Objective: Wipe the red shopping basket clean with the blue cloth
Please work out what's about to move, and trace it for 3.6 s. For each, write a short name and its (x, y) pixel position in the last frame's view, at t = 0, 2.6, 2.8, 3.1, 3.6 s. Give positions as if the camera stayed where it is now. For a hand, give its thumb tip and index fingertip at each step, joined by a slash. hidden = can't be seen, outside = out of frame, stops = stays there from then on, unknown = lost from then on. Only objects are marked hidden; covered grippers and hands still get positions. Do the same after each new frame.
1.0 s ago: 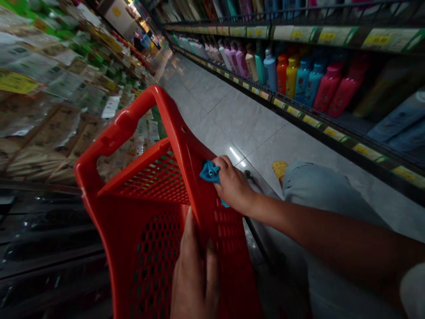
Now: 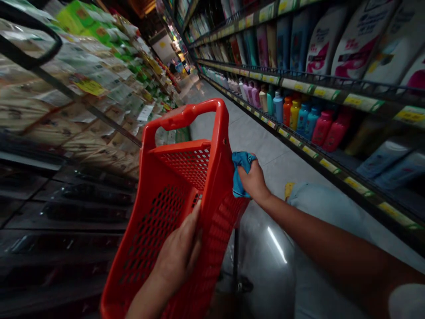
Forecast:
red shopping basket cart: (186, 208) hidden (134, 274) (136, 274) (157, 250)
blue cloth: (241, 170) (173, 190) (151, 296) (158, 222) (245, 224)
right hand: (239, 170)/(239, 162) (196, 180)/(187, 193) (174, 259)/(157, 298) (163, 234)/(150, 238) (230, 231)/(228, 214)

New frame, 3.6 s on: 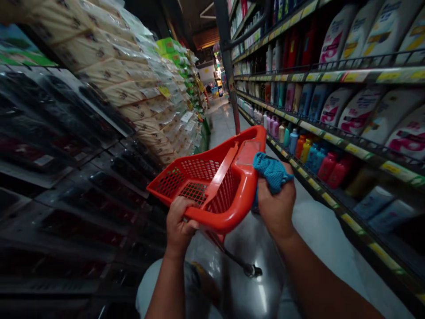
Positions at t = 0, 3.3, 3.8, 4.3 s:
red shopping basket cart: (209, 186) (218, 163) (212, 166) (206, 168)
blue cloth: (271, 171) (247, 135) (260, 128) (261, 166)
left hand: (198, 229)/(196, 211) (221, 194)/(227, 184) unknown
right hand: (262, 174)/(263, 166) (249, 142)/(246, 136) (258, 138)/(260, 137) (255, 165)/(250, 163)

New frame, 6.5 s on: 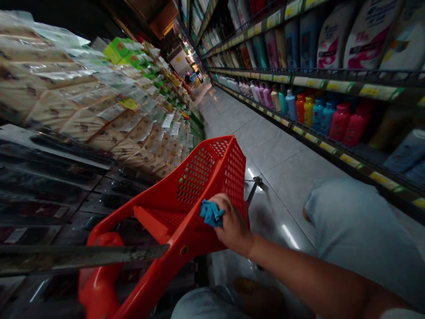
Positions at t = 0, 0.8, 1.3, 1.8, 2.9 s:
red shopping basket cart: hidden (197, 201) (193, 202) (198, 198) (199, 192)
blue cloth: (212, 213) (234, 218) (244, 221) (235, 189) (241, 184)

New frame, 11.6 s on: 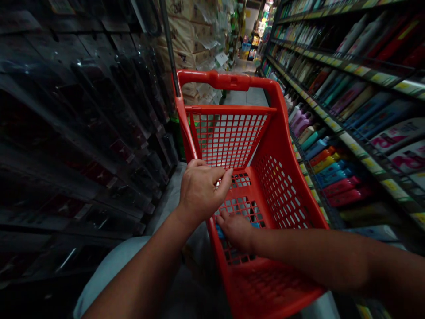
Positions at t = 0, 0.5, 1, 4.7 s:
blue cloth: (220, 230) (225, 252) (230, 280) (296, 161)
left hand: (231, 171)/(221, 191) (239, 179)/(227, 195) (240, 179)/(227, 193) unknown

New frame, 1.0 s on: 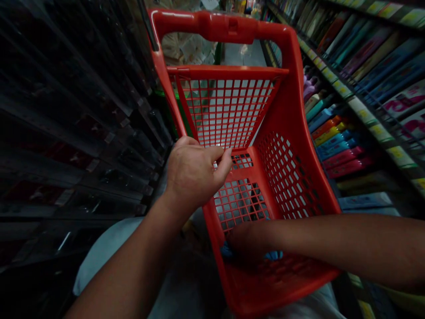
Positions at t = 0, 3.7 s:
blue cloth: (227, 250) (298, 130)
right hand: (247, 265)/(245, 262) (314, 127)/(305, 127)

